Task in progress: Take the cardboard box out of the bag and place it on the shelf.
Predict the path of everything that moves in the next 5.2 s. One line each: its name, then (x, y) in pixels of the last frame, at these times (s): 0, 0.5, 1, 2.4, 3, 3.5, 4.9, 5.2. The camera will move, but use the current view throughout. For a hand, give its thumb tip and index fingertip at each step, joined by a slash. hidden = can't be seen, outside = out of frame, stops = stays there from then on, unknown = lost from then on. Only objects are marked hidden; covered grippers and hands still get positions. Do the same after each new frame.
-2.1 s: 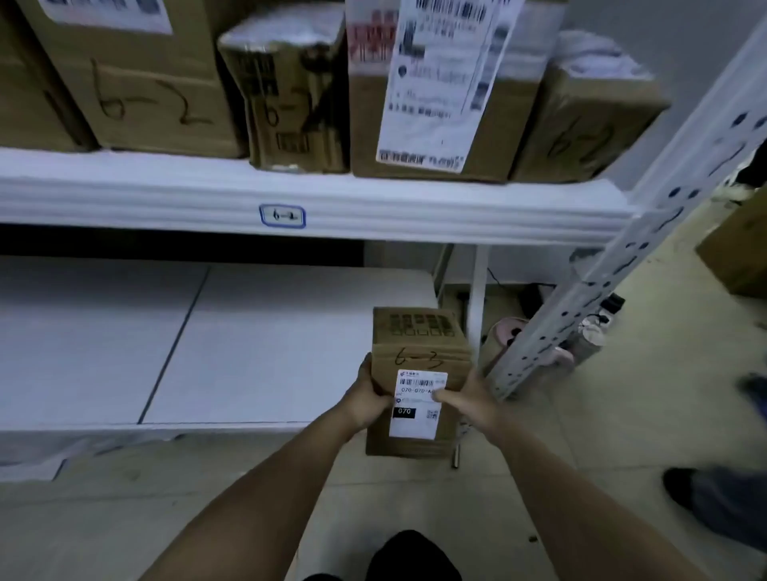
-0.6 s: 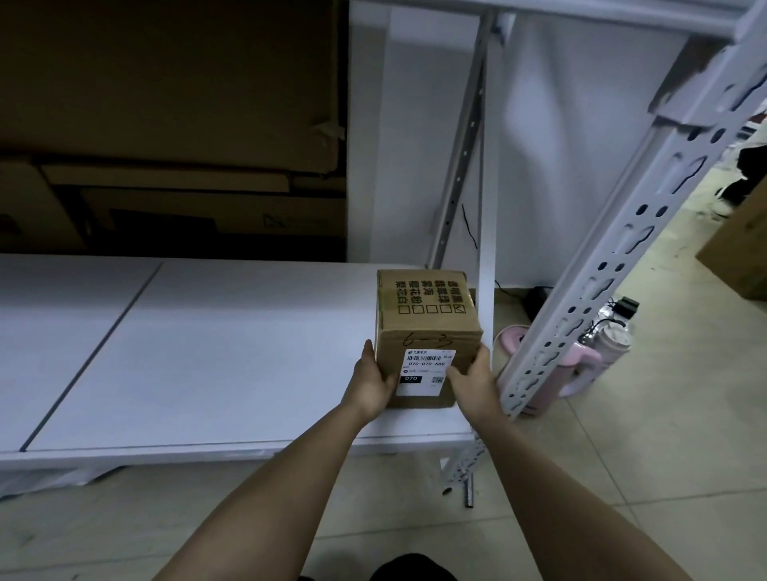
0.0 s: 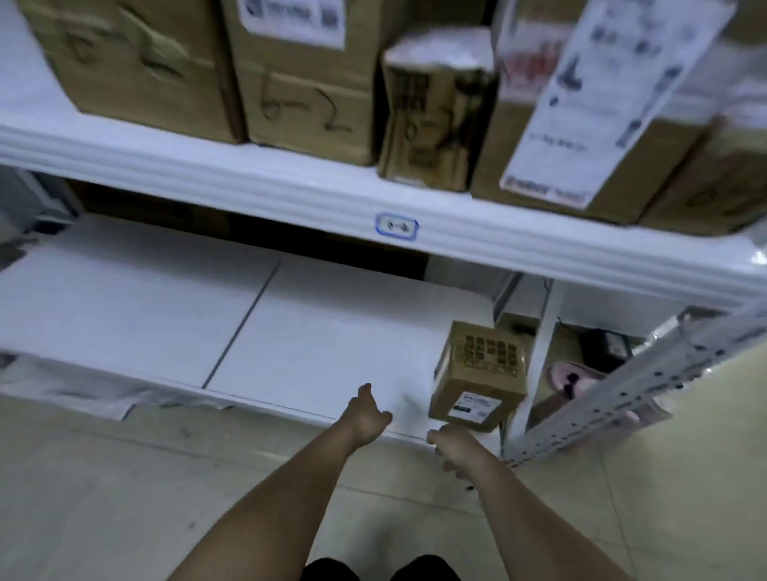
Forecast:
left hand: (388, 409)/(362, 380) (130, 319)/(95, 314) outside outside outside outside unknown
right hand: (428, 435)/(431, 439) (198, 305)/(212, 306) outside outside outside outside outside outside

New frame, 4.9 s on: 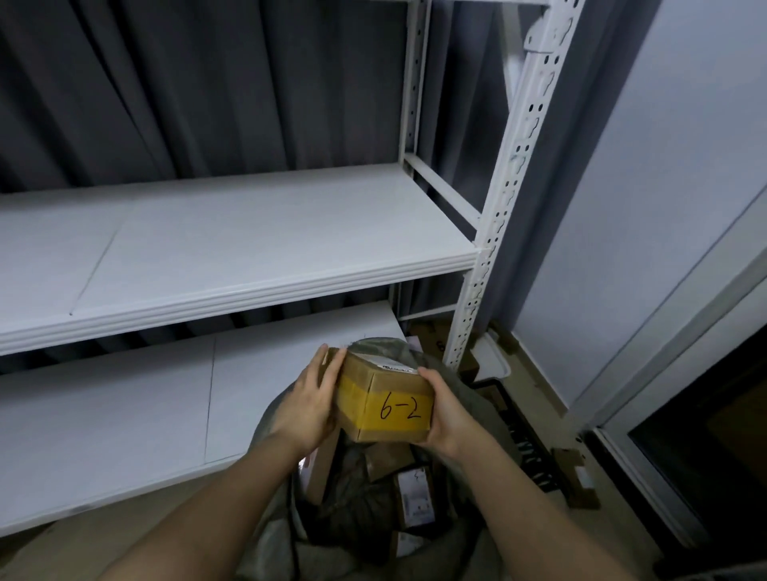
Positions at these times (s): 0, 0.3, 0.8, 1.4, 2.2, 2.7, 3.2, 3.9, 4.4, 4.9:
small box with yellow tape, marked 6-2: (383, 397) (444, 424) outside hidden hidden hidden hidden hidden hidden hidden
left hand: (332, 415)/(335, 343) (404, 384)/(409, 410) (580, 572)/outside unknown
right hand: (413, 368)/(398, 384) (476, 388)/(458, 399) outside unknown

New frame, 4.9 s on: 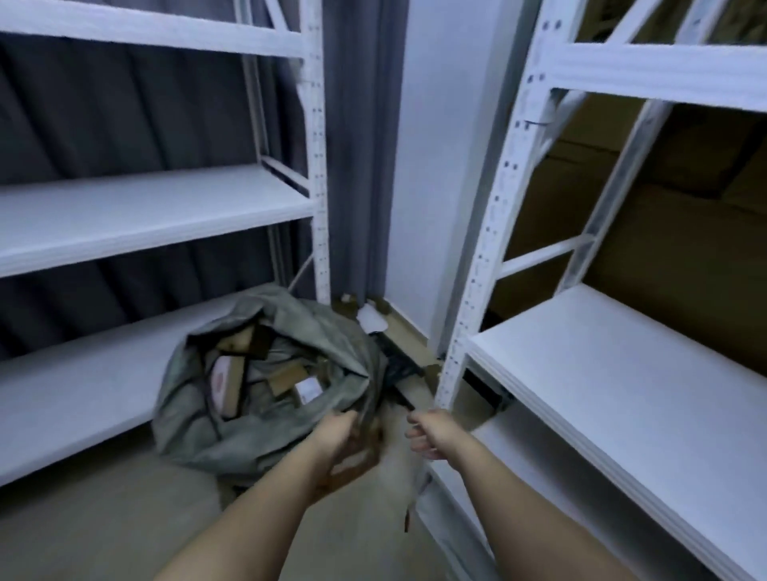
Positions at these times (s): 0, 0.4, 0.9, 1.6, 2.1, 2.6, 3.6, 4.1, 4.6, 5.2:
small brown box with scribbled marking: (244, 340) (244, 340) (244, 340) (241, 336) (246, 331) (250, 325) (274, 311) (353, 345) (622, 464) outside
left hand: (355, 419)/(362, 429) (226, 393)/(230, 401) (226, 332)/(214, 352) (248, 339)/(213, 339) (254, 340)/(219, 337) (249, 344)/(230, 316) (256, 284)/(269, 317) (340, 309)/(350, 343) (587, 397)/(577, 429) outside
right hand: (411, 419)/(412, 424) (285, 380)/(285, 387) (260, 343)/(261, 348) (261, 350)/(261, 348) (269, 348)/(267, 348) (270, 309)/(272, 327) (301, 287)/(288, 315) (396, 323)/(376, 345) (692, 454)/(635, 451) outside

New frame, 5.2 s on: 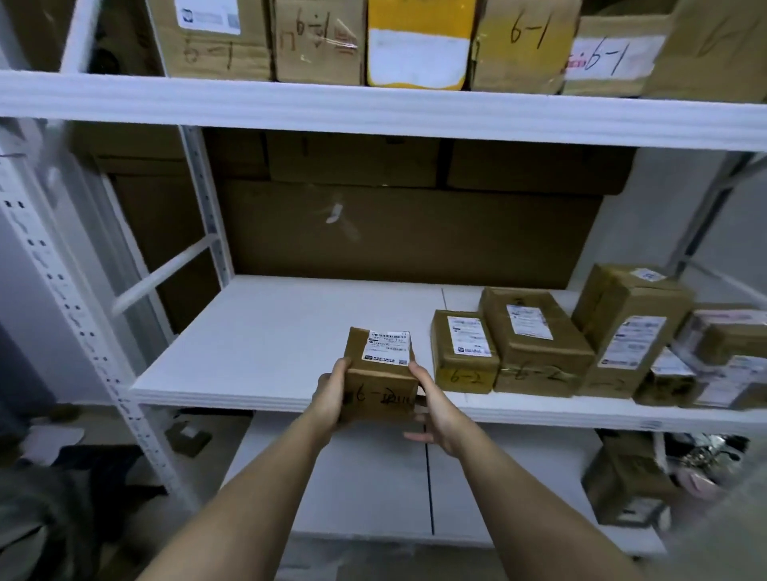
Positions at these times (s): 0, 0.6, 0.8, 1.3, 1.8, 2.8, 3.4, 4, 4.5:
small brown box with scribbled marking: (380, 375) (408, 365) (408, 358) (406, 348) (409, 346) (380, 353) stops
left hand: (347, 355)/(355, 370) (381, 356)/(392, 364) (381, 353)/(394, 360) (380, 342)/(380, 357) (373, 343)/(374, 358) outside outside outside outside
right hand: (410, 358)/(403, 369) (434, 359)/(434, 368) (442, 362)/(434, 377) (448, 367)/(428, 372) (444, 380)/(429, 390) outside outside outside outside

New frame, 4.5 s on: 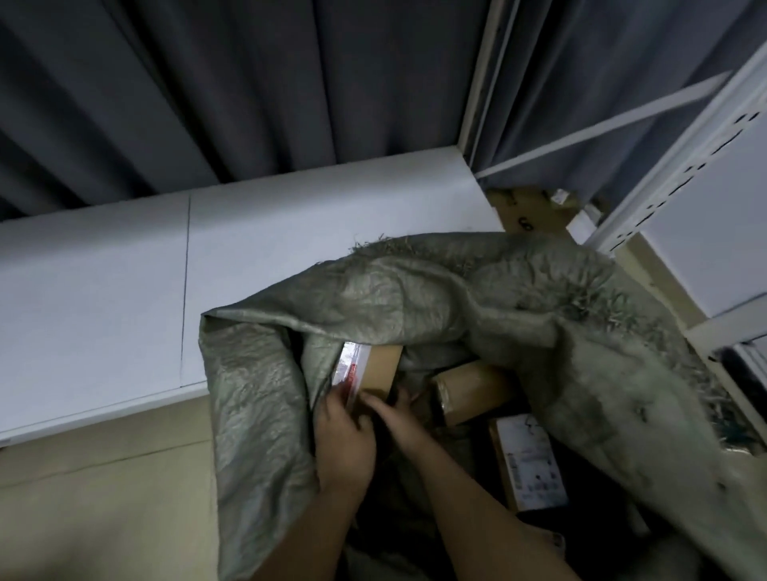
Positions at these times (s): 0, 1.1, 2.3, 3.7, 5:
flat brown box with white and red tape: (366, 373) (570, 423) hidden hidden hidden
left hand: (360, 416)/(341, 388) (520, 348)/(509, 384) unknown
right hand: (361, 397)/(377, 383) (676, 401)/(664, 369) unknown

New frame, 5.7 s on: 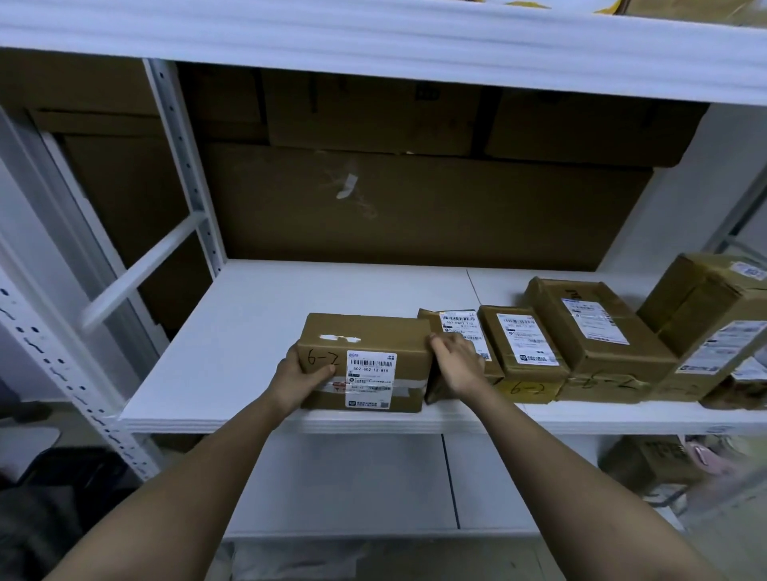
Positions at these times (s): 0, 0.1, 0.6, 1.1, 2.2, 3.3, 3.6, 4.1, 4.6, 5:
left hand: (333, 365)/(317, 342) (336, 363)/(317, 339) (342, 370)/(324, 339) (296, 377)/(269, 352) outside outside outside outside outside outside
right hand: (432, 337)/(427, 338) (434, 336)/(427, 338) (432, 334)/(427, 339) (396, 312)/(394, 292) outside outside outside outside outside outside

